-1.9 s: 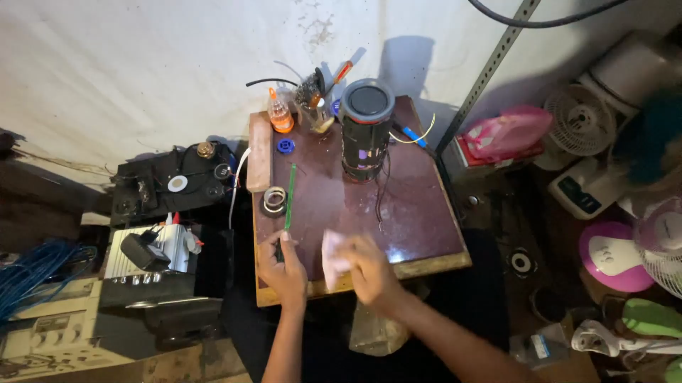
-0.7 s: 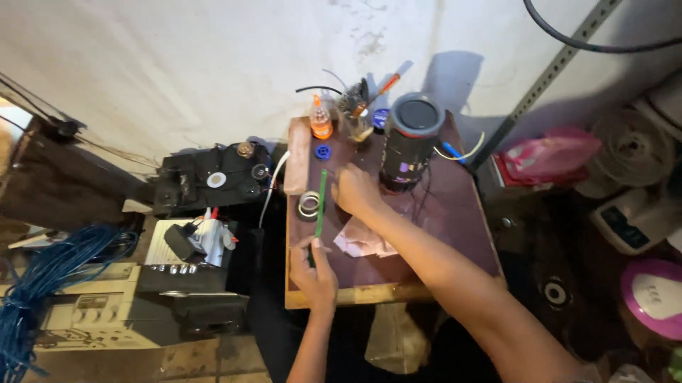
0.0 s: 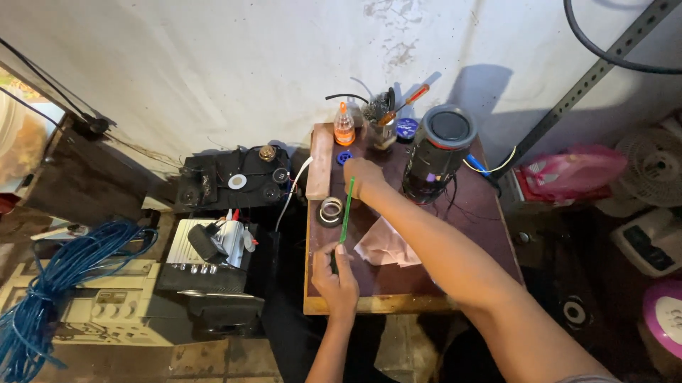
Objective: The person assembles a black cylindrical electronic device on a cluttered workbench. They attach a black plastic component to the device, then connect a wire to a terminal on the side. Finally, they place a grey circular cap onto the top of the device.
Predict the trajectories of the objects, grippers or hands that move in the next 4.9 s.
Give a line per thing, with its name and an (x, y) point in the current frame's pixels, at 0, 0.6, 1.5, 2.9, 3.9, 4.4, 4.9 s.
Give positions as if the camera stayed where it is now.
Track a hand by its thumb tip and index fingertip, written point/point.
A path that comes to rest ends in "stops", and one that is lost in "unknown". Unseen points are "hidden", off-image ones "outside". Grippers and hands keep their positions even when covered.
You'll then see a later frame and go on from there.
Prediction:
black cylindrical speaker: (436, 157) (436, 157) (436, 157) (436, 157) (433, 163) (450, 168) (462, 169)
thin green tool: (346, 213) (344, 216) (358, 193) (396, 75) (379, 101) stops
left hand: (338, 249)/(341, 245) (336, 249)/(339, 245) (340, 244)/(341, 242) (352, 252)/(334, 235) (366, 248)/(363, 253) stops
right hand: (352, 185)/(354, 181) (356, 186)/(359, 186) (257, 170)/(256, 169) (395, 69)/(413, 82) (418, 155)/(439, 107) (448, 175)/(457, 107) (489, 169)/(466, 117)

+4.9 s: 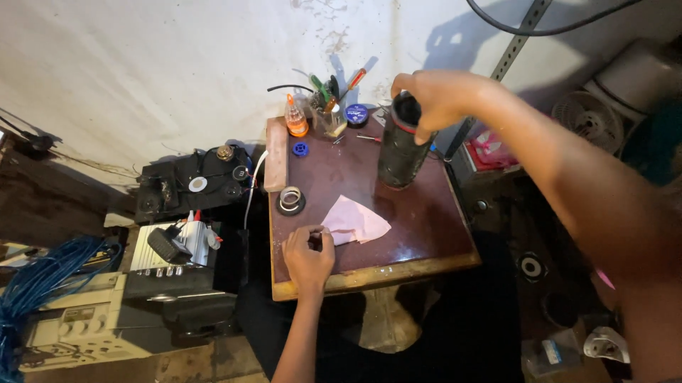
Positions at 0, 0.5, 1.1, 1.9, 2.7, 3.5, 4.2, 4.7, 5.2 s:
black cylindrical speaker: (404, 146) (415, 149) (413, 140) (413, 140) (413, 140) (413, 146) (387, 169) (371, 184) (355, 208)
black plastic button panel: hidden hidden hidden hidden (547, 175) (325, 233) (312, 235) (297, 223) (298, 233)
left hand: (324, 233)/(322, 231) (323, 233)/(324, 230) (351, 223)/(343, 212) (354, 225)/(341, 215) (370, 222)/(373, 215) (313, 229)/(324, 244) (304, 235)/(312, 247) (283, 222)/(296, 233) (285, 232)/(298, 239)
right hand: (422, 141)/(398, 96) (452, 129)/(399, 110) (479, 175)/(470, 162) (500, 223)/(509, 199) (530, 213)/(535, 204) (402, 148)/(432, 96) unknown

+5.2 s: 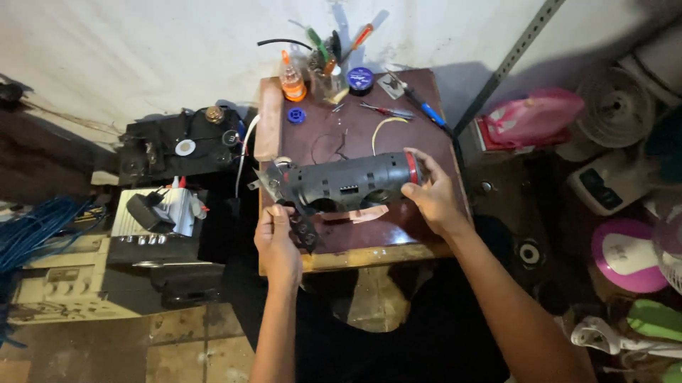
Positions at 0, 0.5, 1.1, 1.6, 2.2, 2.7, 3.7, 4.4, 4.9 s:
black cylindrical speaker: (352, 182) (356, 194) (361, 181) (365, 165) (398, 150) (397, 158) (407, 142) (397, 150) (393, 170)
black plastic button panel: (288, 207) (288, 212) (293, 209) (294, 211) (293, 222) (312, 217) (324, 180) stops
left hand: (274, 205)/(288, 214) (278, 213)/(288, 226) (275, 206)/(289, 217) (276, 207)/(287, 219) (282, 223)/(299, 229) (302, 213)/(312, 227) (440, 161)/(407, 92) (440, 150)/(395, 77) (332, 167)/(318, 141)
right hand: (397, 187)/(407, 151) (398, 216)/(404, 162) (411, 168)/(410, 158) (413, 148)/(414, 120) (370, 144)/(396, 78) (373, 149)/(403, 88) (396, 208)/(414, 171) (398, 208)/(415, 156) (442, 205)/(447, 144)

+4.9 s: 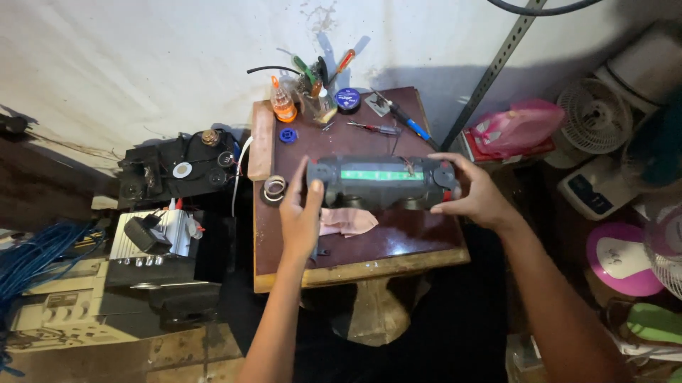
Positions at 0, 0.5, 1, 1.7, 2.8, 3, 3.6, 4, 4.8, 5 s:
black cylindrical speaker: (382, 183) (399, 188) (389, 190) (336, 207) (339, 201) (338, 209) (345, 212) stops
black plastic button panel: (318, 250) (313, 208) (301, 216) (261, 225) (252, 200) (255, 198) (334, 194) (341, 201) stops
left hand: (320, 183)/(306, 158) (319, 207)/(308, 187) (313, 233)/(294, 220) (277, 239)/(249, 228) (258, 221)/(227, 203) (263, 222)/(234, 205) (322, 213)/(319, 178) (329, 212)/(335, 178) stops
right hand: (429, 214)/(430, 156) (446, 206)/(448, 166) (440, 205)/(439, 162) (385, 219)/(384, 173) (386, 221)/(383, 174) (385, 232)/(383, 177) (384, 235)/(383, 182) (383, 236)/(383, 182) (376, 226)/(377, 182) (376, 227)/(375, 186)

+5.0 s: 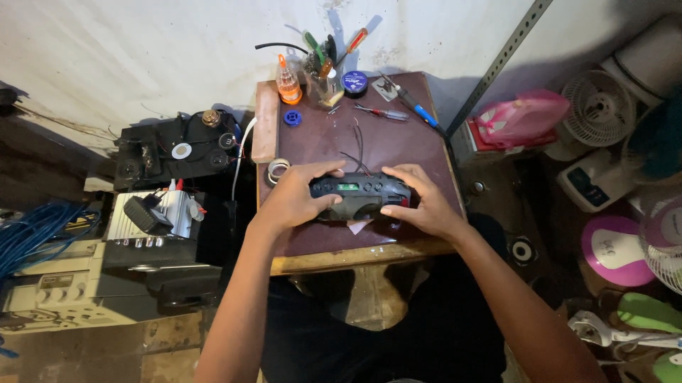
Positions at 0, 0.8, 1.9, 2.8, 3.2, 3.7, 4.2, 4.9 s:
left hand: (338, 200)/(347, 165) (317, 215)/(316, 171) (320, 209)/(316, 179) (319, 214)/(317, 172) (318, 179)/(316, 164) (319, 182)/(322, 169) (321, 187)/(325, 171) (323, 187)/(324, 171)
right hand: (384, 214)/(385, 171) (381, 215)/(380, 173) (381, 221)/(380, 178) (381, 214)/(379, 172) (381, 209)/(379, 170) (380, 193)/(375, 171) (379, 202)/(377, 172) (377, 210)/(378, 170)

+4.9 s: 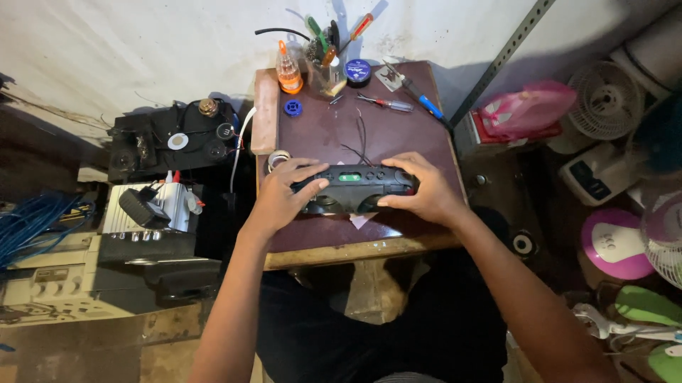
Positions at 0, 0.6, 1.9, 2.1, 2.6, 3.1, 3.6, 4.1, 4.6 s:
left hand: (328, 180)/(328, 164) (325, 190)/(320, 158) (319, 206)/(316, 165) (319, 205)/(316, 164) (319, 205)/(317, 163) (319, 202)/(318, 162) (319, 203)/(317, 165) (319, 201)/(318, 162) (319, 203)/(315, 157)

